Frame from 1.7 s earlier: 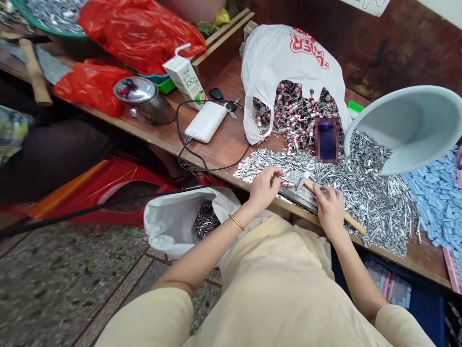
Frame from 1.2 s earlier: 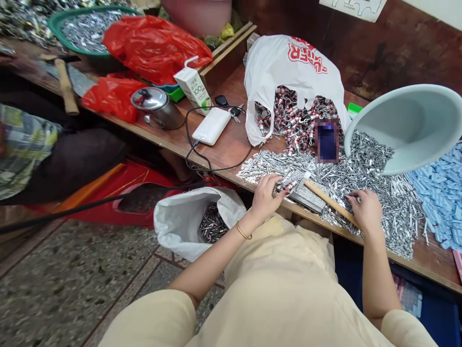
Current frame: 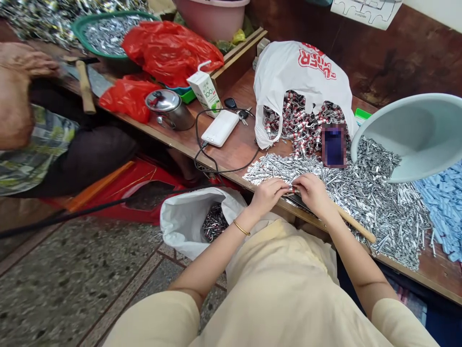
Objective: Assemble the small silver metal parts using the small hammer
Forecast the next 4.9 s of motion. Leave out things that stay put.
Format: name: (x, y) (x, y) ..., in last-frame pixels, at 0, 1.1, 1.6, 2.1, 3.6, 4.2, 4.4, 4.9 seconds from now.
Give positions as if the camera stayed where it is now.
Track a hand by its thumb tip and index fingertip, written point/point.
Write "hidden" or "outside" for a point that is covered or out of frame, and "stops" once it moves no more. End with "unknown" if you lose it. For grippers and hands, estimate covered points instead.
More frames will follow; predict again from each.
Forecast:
red and silver metal clipper body: (291, 190) (294, 195) (296, 205) (300, 208) (283, 194) stops
left hand: (289, 190)/(289, 189) (289, 193)/(293, 194) (292, 207)/(297, 211) (300, 203)/(302, 203) (282, 188)/(280, 191) stops
right hand: (298, 184)/(292, 187) (297, 195)/(292, 192) (300, 210)/(295, 206) (305, 208)/(304, 206) (302, 187)/(303, 189) (283, 188)/(284, 189) (286, 187)/(282, 189) (286, 186)/(282, 187)

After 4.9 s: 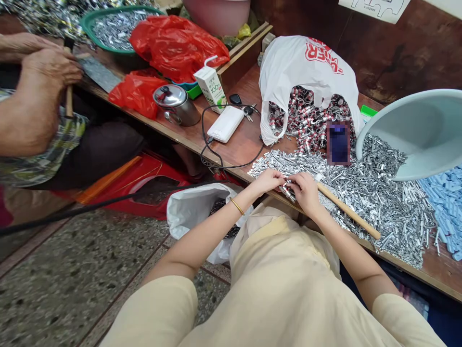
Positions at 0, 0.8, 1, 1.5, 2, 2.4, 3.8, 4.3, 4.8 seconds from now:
red and silver metal clipper body: (287, 189) (288, 188) (287, 188) (285, 188) (287, 189) (286, 190) (276, 191) hidden hidden
red and silver metal clipper body: hidden hidden hidden hidden hidden hidden hidden (295, 147) (283, 156)
left hand: (283, 183)/(283, 186) (287, 185)/(285, 187) (285, 186)/(286, 187) (287, 185)/(287, 185) (287, 185)/(287, 188) (285, 185)/(286, 188) (271, 189)/(269, 193) (296, 156)/(294, 153) (293, 163)/(288, 156)
right hand: (291, 182)/(286, 183) (293, 184)/(289, 187) (293, 183)/(288, 186) (333, 197)/(334, 196) (316, 199)/(307, 187) (314, 201)/(306, 188) (332, 204)/(322, 193) (371, 194)/(367, 193) (367, 203)/(364, 205)

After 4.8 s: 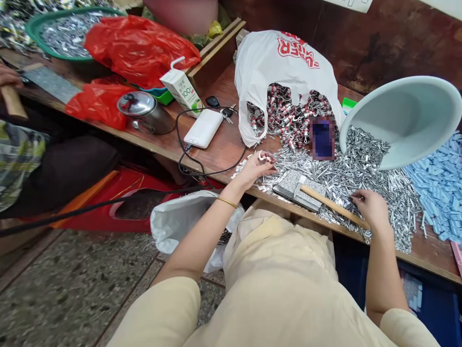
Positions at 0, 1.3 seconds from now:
red and silver metal clipper body: (266, 158) (271, 176)
left hand: (276, 165)/(271, 157) (267, 175)/(268, 178)
right hand: (355, 197)/(353, 199) (280, 176)/(272, 176)

